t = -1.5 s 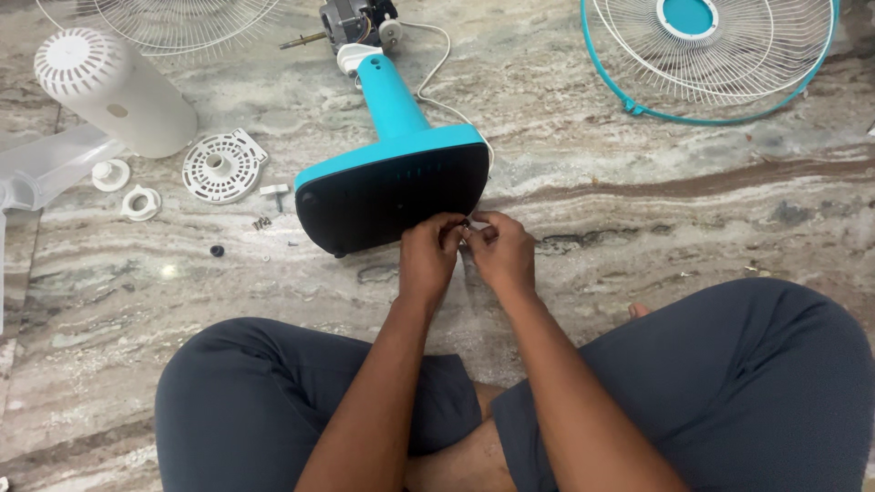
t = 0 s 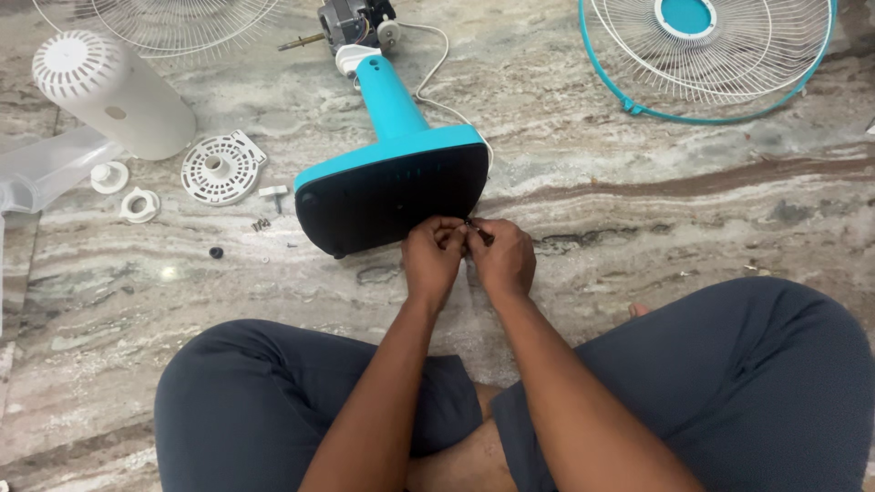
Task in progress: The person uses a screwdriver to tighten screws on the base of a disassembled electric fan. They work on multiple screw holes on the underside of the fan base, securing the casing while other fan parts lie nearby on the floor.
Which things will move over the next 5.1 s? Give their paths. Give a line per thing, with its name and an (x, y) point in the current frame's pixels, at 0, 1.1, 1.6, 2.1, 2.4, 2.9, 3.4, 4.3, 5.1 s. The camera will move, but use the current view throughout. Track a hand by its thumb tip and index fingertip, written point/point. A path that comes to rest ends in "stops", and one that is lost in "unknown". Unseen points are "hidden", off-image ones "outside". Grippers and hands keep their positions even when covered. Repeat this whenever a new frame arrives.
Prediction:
left hand: (461, 230)/(463, 225) (468, 222)/(460, 234) (467, 215)/(460, 232) (462, 210)/(456, 228) stops

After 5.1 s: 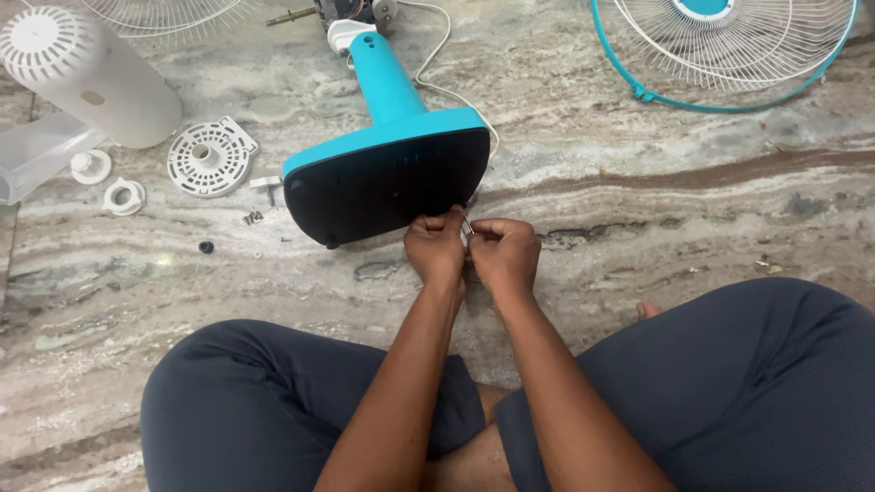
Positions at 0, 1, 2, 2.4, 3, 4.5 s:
turquoise fan base with black underside and motor: (387, 161) (387, 161) (388, 162) (384, 164) (355, 164) (168, 268)
yellow-handled screwdriver: (473, 232) (472, 228) hidden hidden (463, 246) (484, 415)
left hand: (458, 206)/(452, 224) (459, 205)/(452, 223) (425, 214)/(396, 231) (418, 214)/(405, 222) (393, 207)/(408, 217) (371, 296)/(313, 261)
right hand: (474, 233)/(474, 224) (481, 234)/(476, 216) (474, 202)/(484, 186) (461, 212)/(470, 209) (468, 178)/(460, 177) (426, 329)/(442, 298)

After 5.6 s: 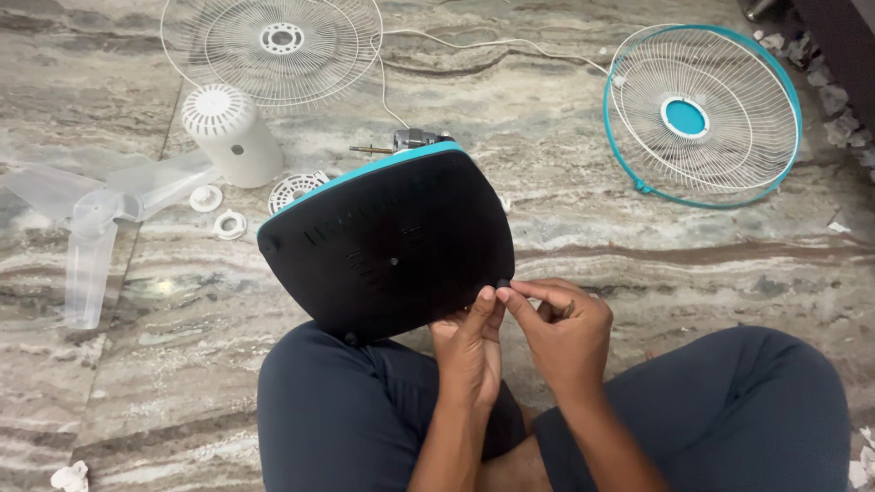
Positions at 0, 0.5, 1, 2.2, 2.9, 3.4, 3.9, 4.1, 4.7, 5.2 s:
turquoise fan base with black underside and motor: (390, 236) (391, 240) (386, 235) (394, 235) (373, 206) (379, 203) (382, 204) stops
yellow-handled screwdriver: hidden (552, 345) (529, 346) (539, 333) (529, 308) (518, 306) (516, 296) (515, 296) (514, 296) (508, 288)
small black rubber foot with screw: (503, 284) (504, 281) (499, 280) (505, 280) (480, 242) (484, 242) stops
left hand: (490, 292)/(456, 267) (497, 293)/(462, 266) (497, 286)/(460, 264) (502, 288)/(459, 262) (477, 249)/(438, 230) (479, 249)/(438, 228) (481, 252)/(442, 231) stops
right hand: (505, 290)/(514, 281) (504, 284)/(519, 287) (531, 290)/(512, 294) (531, 334)/(541, 322) (510, 322)/(529, 291) (513, 313)/(525, 303) (511, 301)/(522, 292) (511, 300)/(521, 294) (508, 301)/(519, 293) (504, 288)/(515, 299)

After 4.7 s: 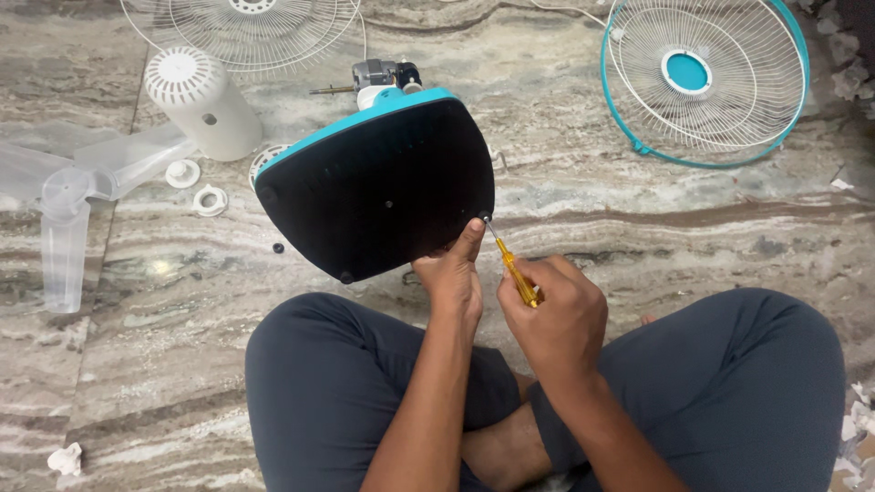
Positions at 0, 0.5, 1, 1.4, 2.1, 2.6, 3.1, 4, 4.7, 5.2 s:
turquoise fan base with black underside and motor: (377, 178) (380, 177) (385, 181) (381, 184) (388, 186) (386, 185) (387, 184) (386, 188) stops
yellow-handled screwdriver: (513, 267) (507, 258) (513, 255) (517, 248) (515, 254) (515, 247) (511, 253) (509, 242) (512, 245) (510, 255)
right hand: (507, 271)/(517, 263) (503, 259)/(513, 270) (507, 260)/(512, 256) (511, 254)/(524, 236) (504, 248)/(520, 253) (511, 241)/(514, 249) (503, 255)/(511, 255) (519, 256)/(508, 240) (513, 236)/(519, 244) (504, 256)/(516, 265)

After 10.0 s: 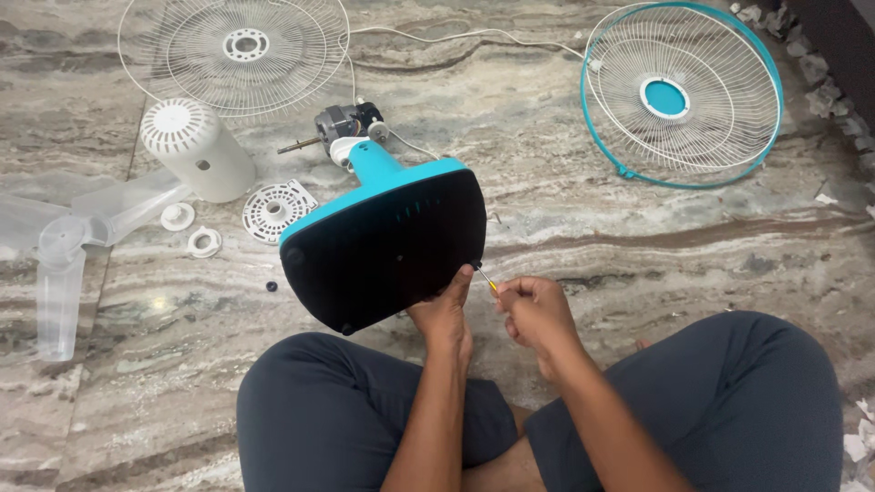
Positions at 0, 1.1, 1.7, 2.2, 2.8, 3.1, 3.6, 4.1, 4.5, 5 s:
turquoise fan base with black underside and motor: (384, 232) (387, 236) (403, 235) (410, 238) (412, 246) (415, 249) (427, 238) stops
yellow-handled screwdriver: (496, 290) (521, 312) (510, 262) (510, 262) (503, 230) (502, 235) (506, 238) (485, 254) (472, 268) (469, 275)
left hand: (472, 270)/(417, 249) (469, 271)/(426, 253) (476, 275)/(442, 258) (476, 277)/(444, 262) (474, 292)/(454, 272) (468, 284)/(468, 275) (419, 299)/(415, 301) (322, 263)/(319, 255) (328, 264)/(330, 267) (325, 252)/(324, 257)
right hand: (499, 293)/(494, 297) (508, 293)/(506, 295) (485, 267)/(502, 258) (485, 267)/(504, 258) (469, 240)/(482, 208) (472, 245)/(486, 217) (476, 247)/(490, 220) (456, 250)/(470, 257) (444, 265)/(461, 271) (440, 274)/(457, 279)

